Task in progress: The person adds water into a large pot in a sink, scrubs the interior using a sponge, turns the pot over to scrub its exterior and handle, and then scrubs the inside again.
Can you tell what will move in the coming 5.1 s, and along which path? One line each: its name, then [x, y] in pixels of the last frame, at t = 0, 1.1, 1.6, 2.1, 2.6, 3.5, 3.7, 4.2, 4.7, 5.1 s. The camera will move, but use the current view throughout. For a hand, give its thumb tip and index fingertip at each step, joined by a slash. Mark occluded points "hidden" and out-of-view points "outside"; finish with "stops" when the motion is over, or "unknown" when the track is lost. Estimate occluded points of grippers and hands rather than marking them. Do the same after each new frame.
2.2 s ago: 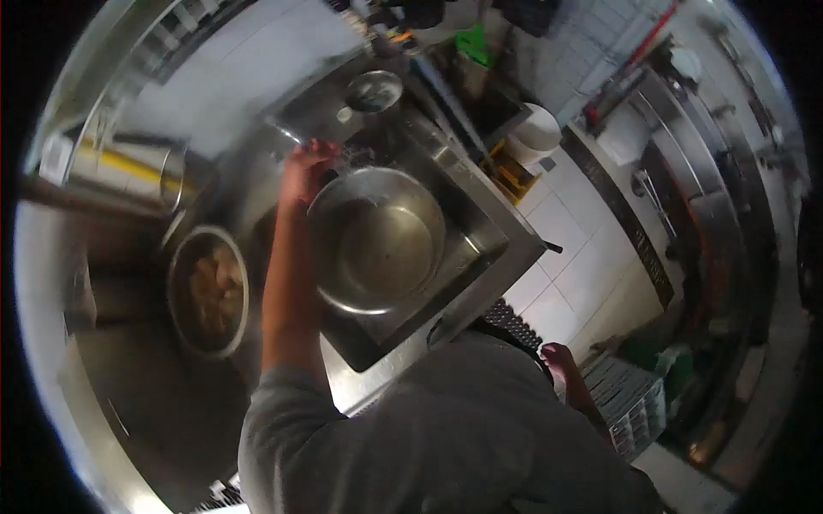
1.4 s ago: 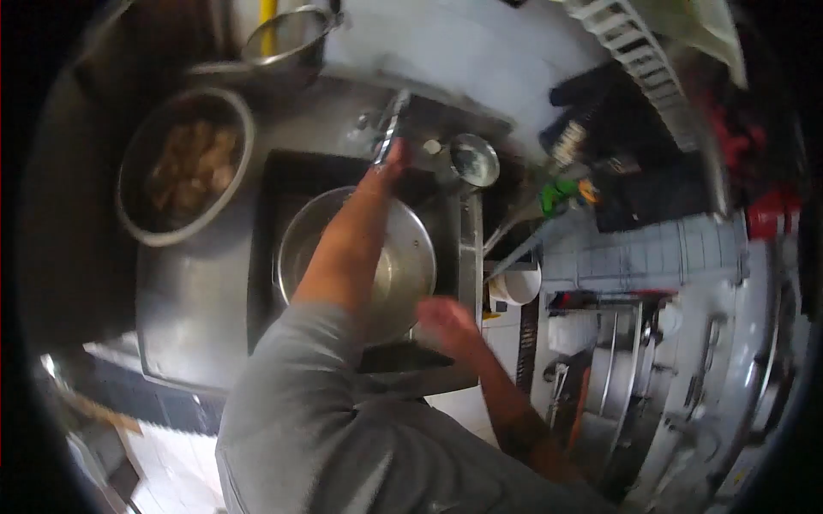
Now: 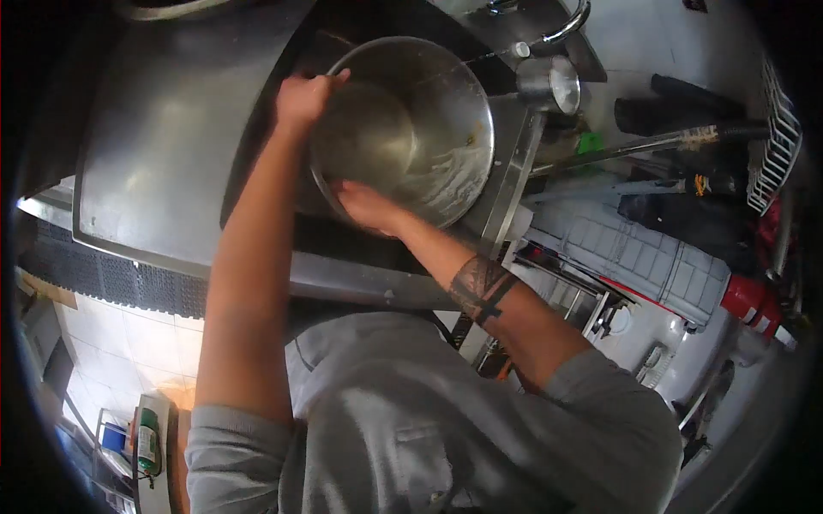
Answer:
large steel pot: [401, 134] [407, 126] [410, 125] [409, 125] [405, 127] [419, 119] [422, 110] [417, 127] [422, 125] [423, 125]
pale blue sponge: [337, 188] [497, 68] [486, 61] [553, 75] [401, 210] [406, 37] [409, 39] [419, 44] [432, 53] [398, 204]
left hand: [343, 72]/[323, 83] [358, 60]/[333, 69] [359, 57]/[332, 69] [364, 58]/[337, 66] [359, 64]/[328, 76] [348, 61]/[340, 75] [344, 60]/[337, 74] [346, 72]/[338, 82] stops
right hand: [340, 191]/[333, 193] [500, 72]/[501, 65] [489, 65]/[499, 58] [544, 69]/[548, 67] [400, 217]/[394, 213] [426, 57]/[401, 46] [469, 120]/[468, 108] [438, 30]/[429, 31] [437, 73]/[425, 60] [411, 210]/[405, 206]

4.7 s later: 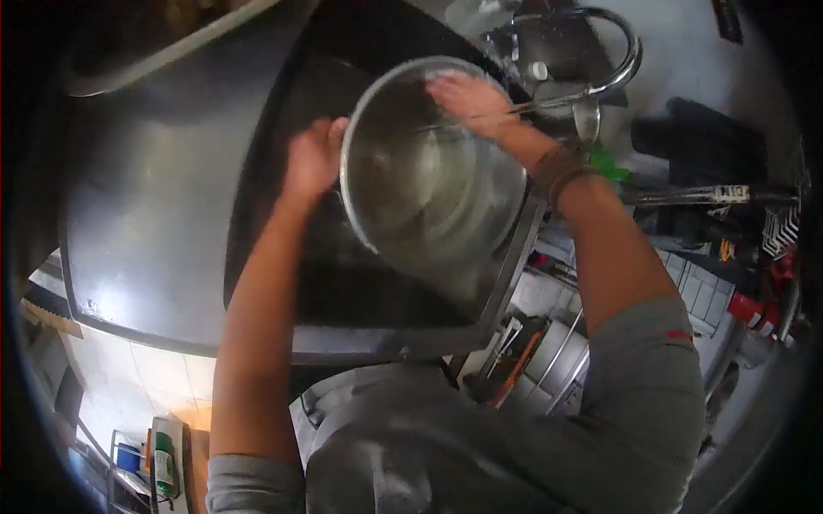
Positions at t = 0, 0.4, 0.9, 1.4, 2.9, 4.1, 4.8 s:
large steel pot: [433, 167] [435, 168] [436, 166] [430, 163] [435, 167] [444, 142] [417, 161]
pale blue sponge: [441, 80] [408, 244] hidden hidden hidden hidden [572, 60]
left hand: [348, 124]/[335, 134] [344, 118]/[336, 127] [345, 120]/[337, 128] [347, 123]/[341, 132] [347, 117]/[341, 129] [339, 118]/[336, 128] [323, 103]/[320, 112]
right hand: [447, 103]/[433, 88] [422, 252]/[416, 245] [356, 225]/[350, 227] [434, 153]/[431, 144] [411, 200]/[412, 192] [354, 161]/[346, 156] [592, 46]/[576, 35]

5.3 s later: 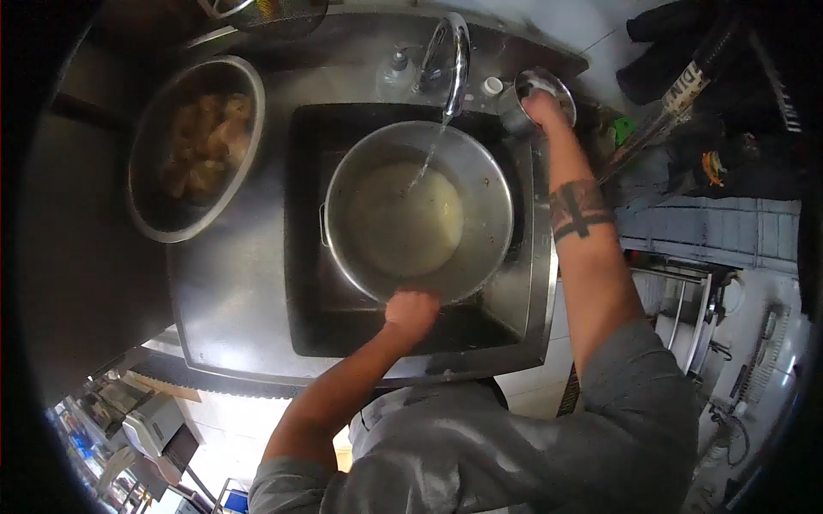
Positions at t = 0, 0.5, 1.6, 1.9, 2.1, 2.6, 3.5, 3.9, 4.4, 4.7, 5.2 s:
large steel pot: [419, 215] [434, 235] [429, 210] [429, 206] [431, 205] [430, 210] [425, 228] [420, 225] [420, 222] [422, 216] [436, 216]
pale blue sponge: [531, 94] [537, 84] [538, 87] [531, 99] [542, 96] [545, 106] stops
dark scouring pad: hidden hidden hidden hidden hidden [579, 88] [425, 207] [427, 205] [457, 168] [479, 152] [409, 164]
left hand: [431, 314]/[424, 308] [435, 223]/[418, 222] [356, 171]/[348, 180] [350, 167]/[346, 180] [350, 163]/[346, 179] [352, 166]/[347, 178] [357, 191]/[351, 199] [355, 188]/[349, 194] [355, 186]/[348, 195] [355, 180]/[351, 193] [356, 179]/[351, 191]
right hand: [525, 95]/[533, 90] [529, 86]/[536, 81] [540, 86]/[546, 87] [522, 107]/[522, 105] [523, 106]/[528, 97] [572, 83]/[579, 79] [423, 236]/[428, 210] [421, 210]/[437, 176] [446, 177]/[445, 158] [458, 156]/[471, 133] [393, 178]/[409, 154]

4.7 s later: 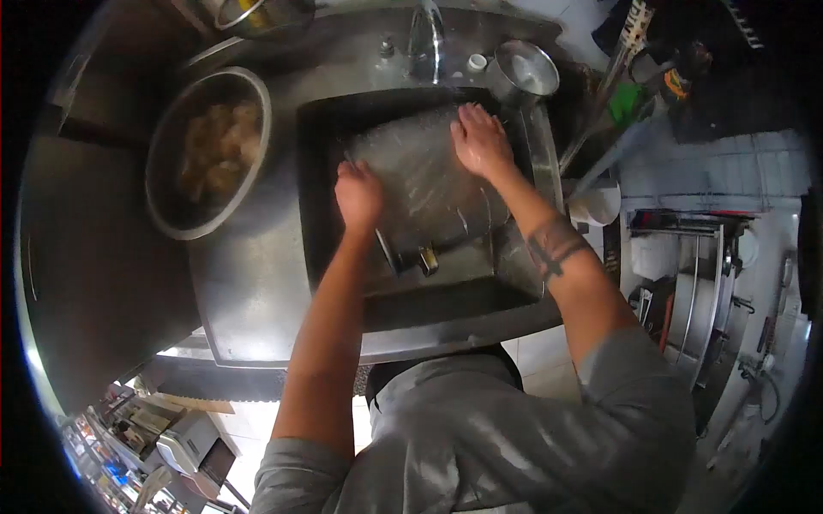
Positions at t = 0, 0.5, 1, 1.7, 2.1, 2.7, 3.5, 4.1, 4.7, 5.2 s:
dark scouring pad: [472, 121] [408, 138] [446, 161] [448, 163] [464, 157] [403, 129] [411, 157] [482, 118] [485, 136] [441, 121]
left hand: [360, 159]/[358, 173] [361, 158]/[358, 171] [360, 161]/[358, 169] [365, 160]/[360, 168] [353, 153]/[356, 168] [355, 150]/[361, 164] [354, 146]/[350, 153] [355, 152]/[350, 156] [348, 151]/[344, 155] [352, 151]/[351, 153]
right hand: [452, 127]/[461, 105] [395, 151]/[406, 129] [432, 191]/[427, 160] [431, 183]/[432, 152] [443, 185]/[437, 154] [406, 147]/[401, 140] [406, 181]/[405, 154] [468, 127]/[470, 109] [467, 150]/[466, 129] [429, 134]/[427, 126]

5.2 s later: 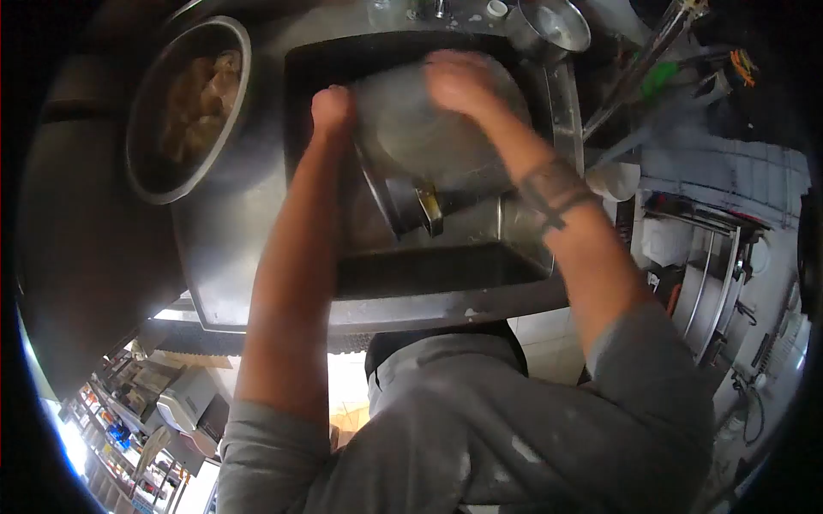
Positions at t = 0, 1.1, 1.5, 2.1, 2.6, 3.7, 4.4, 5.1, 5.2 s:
large steel pot: [435, 139] [429, 132] [437, 130] [436, 134] [441, 133] [429, 122] [429, 132] [431, 122] [427, 118]
dark scouring pad: [450, 68] [375, 110] [386, 114] [457, 67] [451, 69] outside [549, 8] [463, 56] [422, 90]
left hand: [347, 98]/[346, 101] [381, 175]/[374, 184] [397, 188]/[388, 195] [399, 192]/[391, 202] [395, 182]/[388, 188] [357, 150]/[356, 163] [363, 174]/[364, 185] [353, 108]/[351, 130] [350, 111]/[348, 132]
right hand: [435, 82]/[435, 73] [351, 134]/[347, 107] [356, 134]/[356, 108] [434, 75]/[439, 68] [429, 80]/[432, 69] outside [546, 6]/[543, 13] [450, 59]/[461, 65] [420, 98]/[422, 75]

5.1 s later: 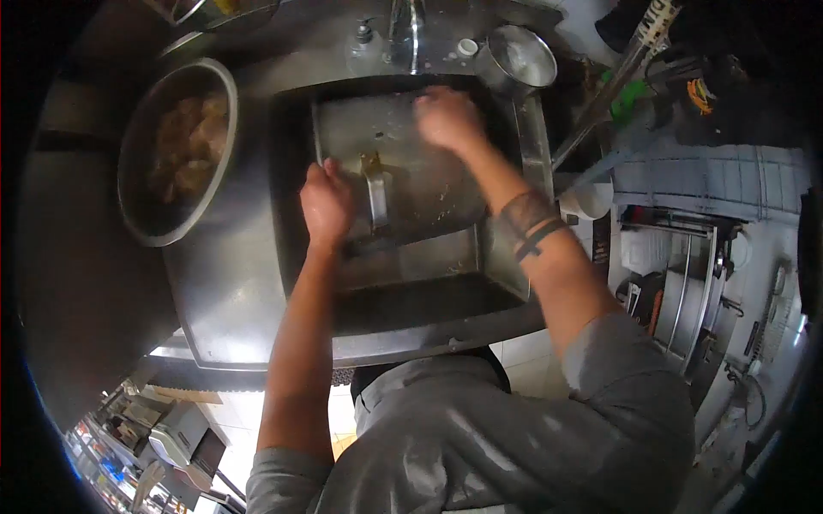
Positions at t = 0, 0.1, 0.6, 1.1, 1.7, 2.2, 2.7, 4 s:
large steel pot: [405, 168] [402, 164] [398, 174] [395, 178] [391, 181] [396, 175] [392, 176] [395, 166]
dark scouring pad: [433, 102] [396, 138] [452, 106] [336, 152] [423, 139] [452, 106] [438, 100] [433, 94]
left hand: [333, 159]/[332, 178] [330, 161]/[329, 180] [329, 180]/[328, 197] [330, 203]/[330, 213] [332, 204]/[331, 213] [329, 202]/[329, 211] [339, 238]/[334, 239] [369, 127]/[358, 132]
right hand: [421, 107]/[432, 110] [394, 148]/[396, 123] [433, 115]/[437, 95] [327, 167]/[331, 140] [419, 147]/[413, 137] [438, 128]/[442, 108] [423, 111]/[430, 89] [421, 95]/[429, 96]

